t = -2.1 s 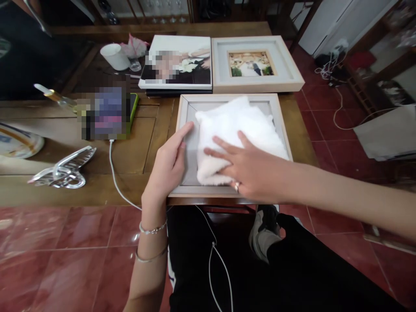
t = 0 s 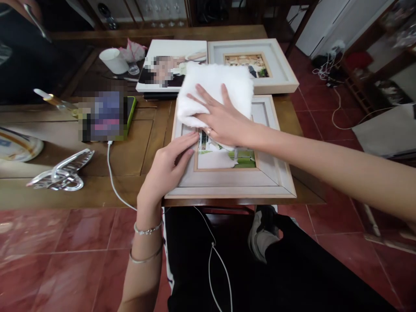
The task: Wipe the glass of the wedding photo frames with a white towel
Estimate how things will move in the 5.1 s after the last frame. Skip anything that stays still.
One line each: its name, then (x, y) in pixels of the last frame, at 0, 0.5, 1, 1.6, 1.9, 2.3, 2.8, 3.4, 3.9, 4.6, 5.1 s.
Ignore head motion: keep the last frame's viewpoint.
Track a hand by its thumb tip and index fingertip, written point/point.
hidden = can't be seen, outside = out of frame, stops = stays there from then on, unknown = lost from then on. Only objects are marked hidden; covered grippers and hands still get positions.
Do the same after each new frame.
white folded towel: (216, 100) (257, 101) (289, 137) (278, 111) (279, 116) (283, 196) (268, 112) (273, 180) (269, 117) (255, 180) (261, 112)
left hand: (195, 150)/(204, 136) (194, 149)/(202, 136) (185, 148)/(202, 136) stops
right hand: (204, 125)/(188, 117) (243, 127)/(230, 123) (270, 169)/(253, 170) (261, 129)/(244, 120) (259, 136)/(244, 130) (265, 232)/(242, 218) (247, 130)/(235, 119) (249, 221)/(238, 208) (246, 135)/(236, 121) (232, 217)/(217, 197) (243, 130)/(229, 118)

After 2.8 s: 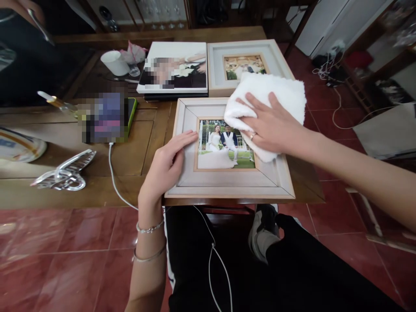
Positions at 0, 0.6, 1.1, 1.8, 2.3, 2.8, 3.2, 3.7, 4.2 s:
white folded towel: (266, 112) (272, 179) (268, 117) (254, 179) (260, 112) (275, 146) (239, 115) (226, 111) (268, 111)
right hand: (246, 130)/(234, 120) (248, 220)/(238, 207) (245, 135)/(235, 122) (231, 216)/(216, 197) (242, 130)/(228, 118) (260, 155)/(240, 155) (220, 131)/(210, 124) (212, 126)/(200, 122) (247, 122)/(240, 118)

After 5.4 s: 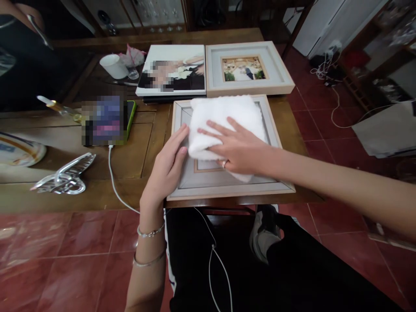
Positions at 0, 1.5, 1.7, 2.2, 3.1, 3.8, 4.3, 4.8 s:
white folded towel: (228, 133) (236, 106) (238, 130) (238, 173) (243, 118) (251, 143) (262, 99) (281, 158)
left hand: (188, 149)/(192, 127) (189, 150)/(194, 129) (189, 150)/(194, 129) (190, 152)/(200, 134) (190, 152)/(200, 135) (189, 152)/(200, 136) (188, 153)/(200, 135) (183, 151)/(196, 135)
right hand: (216, 160)/(201, 150) (220, 124)/(206, 119) (225, 152)/(212, 150) (229, 206)/(210, 201) (224, 142)/(211, 136) (231, 165)/(215, 152) (246, 108)/(236, 108) (256, 185)/(242, 180)

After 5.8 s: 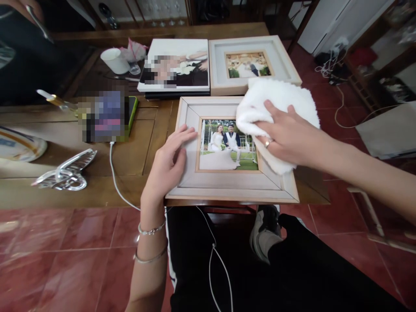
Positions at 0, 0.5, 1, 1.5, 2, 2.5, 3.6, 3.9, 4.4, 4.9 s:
white folded towel: (278, 121) (273, 194) (274, 104) (281, 187) (264, 129) (258, 143) (248, 126) (255, 173) (226, 163) (268, 143)
right hand: (260, 133)/(244, 129) (244, 221)/(230, 205) (250, 112)/(239, 104) (247, 214)/(236, 194) (237, 145)/(226, 128) (235, 166)/(225, 157) (226, 149)/(213, 140) (232, 215)/(221, 201) (207, 201)/(197, 192) (255, 173)/(241, 173)

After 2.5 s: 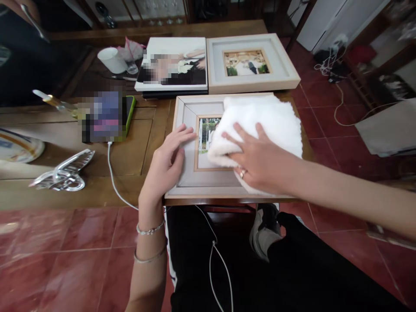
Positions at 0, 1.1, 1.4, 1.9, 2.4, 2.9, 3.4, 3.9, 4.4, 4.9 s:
white folded towel: (257, 141) (246, 125) (254, 172) (224, 162) (267, 141) (233, 100) (236, 100) (255, 133) (234, 142) (231, 133)
left hand: (183, 149)/(199, 137) (184, 149)/(200, 137) (183, 148)/(198, 135) (183, 146)/(193, 131) (186, 148)/(196, 132) (185, 148)/(192, 130) (183, 150)/(188, 138) (184, 149)/(191, 138) (184, 149)/(190, 134) (184, 145)/(186, 125)
right hand: (234, 165)/(223, 156) (224, 148)/(212, 139) (230, 214)/(220, 200) (205, 201)/(195, 191) (253, 172)/(239, 172) (217, 127)/(204, 118) (222, 126)/(212, 121) (233, 158)/(223, 155) (216, 165)/(203, 155) (213, 161)/(203, 153)

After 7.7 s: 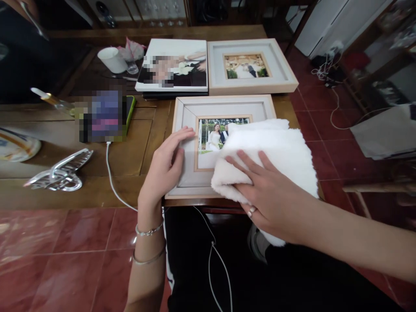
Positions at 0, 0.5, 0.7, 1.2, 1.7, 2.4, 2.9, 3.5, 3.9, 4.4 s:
white folded towel: (268, 174) (255, 101) (237, 113) (246, 171) (219, 117) (264, 165) (259, 101) (266, 109) (264, 148) (237, 130)
left hand: (184, 149)/(198, 135) (184, 150)/(198, 134) (182, 146)/(195, 131) (182, 147)/(189, 126) (180, 144)/(177, 118) (189, 149)/(195, 129) (185, 147)/(186, 119) (180, 146)/(158, 111) (182, 148)/(179, 121) (186, 149)/(188, 123)
right hand: (239, 198)/(227, 184) (230, 116)/(220, 101) (214, 139)/(202, 128) (231, 207)/(212, 196) (203, 137)/(191, 132) (252, 206)/(238, 196) (236, 123)/(224, 112) (242, 132)/(229, 125) (244, 187)/(230, 178) (222, 159)/(207, 148)

